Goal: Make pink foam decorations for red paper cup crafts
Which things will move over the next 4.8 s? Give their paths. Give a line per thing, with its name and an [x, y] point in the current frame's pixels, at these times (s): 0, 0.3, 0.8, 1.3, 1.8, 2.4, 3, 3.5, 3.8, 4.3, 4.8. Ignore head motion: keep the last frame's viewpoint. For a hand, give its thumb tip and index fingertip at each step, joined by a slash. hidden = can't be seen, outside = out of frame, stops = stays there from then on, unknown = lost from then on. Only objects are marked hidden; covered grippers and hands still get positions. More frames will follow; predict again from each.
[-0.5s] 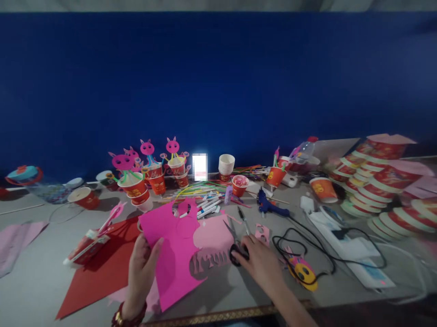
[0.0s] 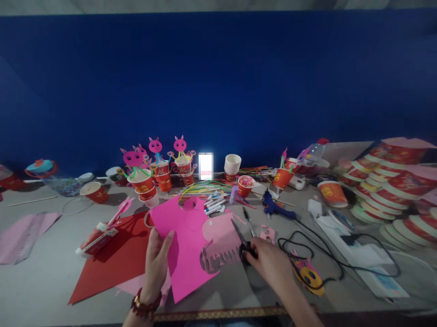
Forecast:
bright pink foam sheet: [183, 242] [186, 241] [192, 239] [201, 246] [203, 247] [208, 253] stops
black-handled scissors: [244, 243] [251, 239] [230, 251] [228, 251] [232, 240] [232, 247] stops
left hand: [173, 231]/[168, 222] [177, 230]/[173, 222] [180, 234]/[175, 227] [187, 236]/[181, 225] [191, 232]/[189, 222] [192, 247]/[188, 240] [194, 249]/[188, 241] [193, 246]/[189, 240] [193, 246]/[189, 237] [193, 244]/[190, 237] [191, 242]/[189, 236]
right hand: [252, 250]/[254, 252] [254, 248]/[255, 246] [228, 262]/[233, 263] [227, 257]/[229, 261] [233, 243]/[231, 252] [229, 252]/[226, 254] [228, 253]/[227, 257] unknown

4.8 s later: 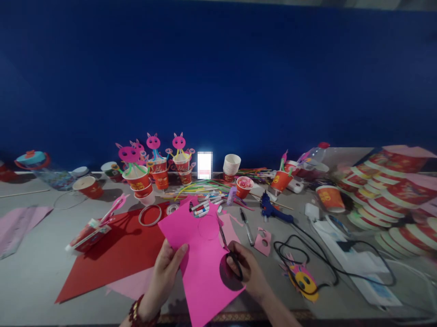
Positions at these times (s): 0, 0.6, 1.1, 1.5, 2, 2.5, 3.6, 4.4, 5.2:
bright pink foam sheet: [201, 257] [197, 258] [194, 260] [192, 259] [190, 260] [188, 259] [184, 259] [181, 259] [178, 261]
black-handled scissors: [227, 249] [227, 248] [227, 249] [226, 248] [227, 250] [228, 252] [228, 253] [231, 256] [231, 257]
left hand: [185, 243]/[184, 236] [184, 239]/[185, 230] [185, 240]/[188, 232] [183, 239]/[187, 227] [183, 237]/[187, 225] [183, 237]/[188, 225] [181, 237]/[188, 227] [179, 237]/[182, 238] [181, 237]/[185, 236]
right hand: [226, 255]/[233, 261] [227, 254]/[234, 261] [227, 256]/[233, 260] [227, 254]/[232, 259] [228, 257]/[235, 262] [230, 260]/[238, 263] [228, 261]/[238, 266] [230, 268]/[241, 266] [233, 268]/[242, 268]

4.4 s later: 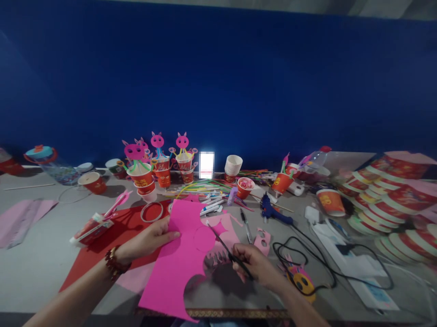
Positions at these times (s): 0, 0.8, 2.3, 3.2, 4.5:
bright pink foam sheet: [182, 254] [179, 255] [179, 254] [187, 246] [201, 221]
left hand: [181, 233]/[183, 235] [183, 233]/[186, 232] [181, 231]/[179, 231] [194, 230]/[194, 225] [180, 227]/[183, 241]
right hand: [229, 266]/[240, 264] [232, 265]/[241, 266] [229, 266]/[240, 267] [225, 264]/[233, 261] [231, 259]/[232, 260]

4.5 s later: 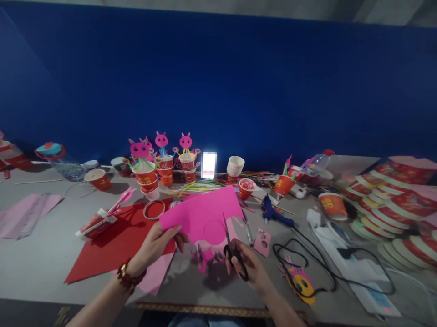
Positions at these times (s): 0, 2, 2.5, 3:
bright pink foam sheet: [203, 219] [192, 217] [192, 218] hidden
black-handled scissors: [230, 247] [222, 251] stops
left hand: [182, 224]/[185, 238] [185, 244]/[189, 229] [187, 247]/[190, 234] unknown
right hand: [231, 257]/[232, 258] [222, 259]/[223, 260] stops

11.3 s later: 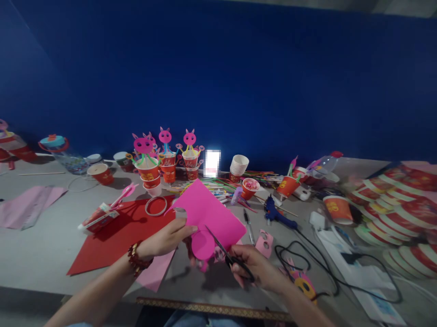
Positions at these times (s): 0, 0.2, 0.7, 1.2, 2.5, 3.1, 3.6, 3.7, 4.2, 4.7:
bright pink foam sheet: [208, 216] [208, 216] [208, 216] [212, 211] [216, 214] [216, 214] stops
left hand: [197, 227]/[186, 239] [199, 229]/[186, 241] [200, 227]/[186, 242] [206, 231]/[204, 236] [206, 229]/[202, 242] stops

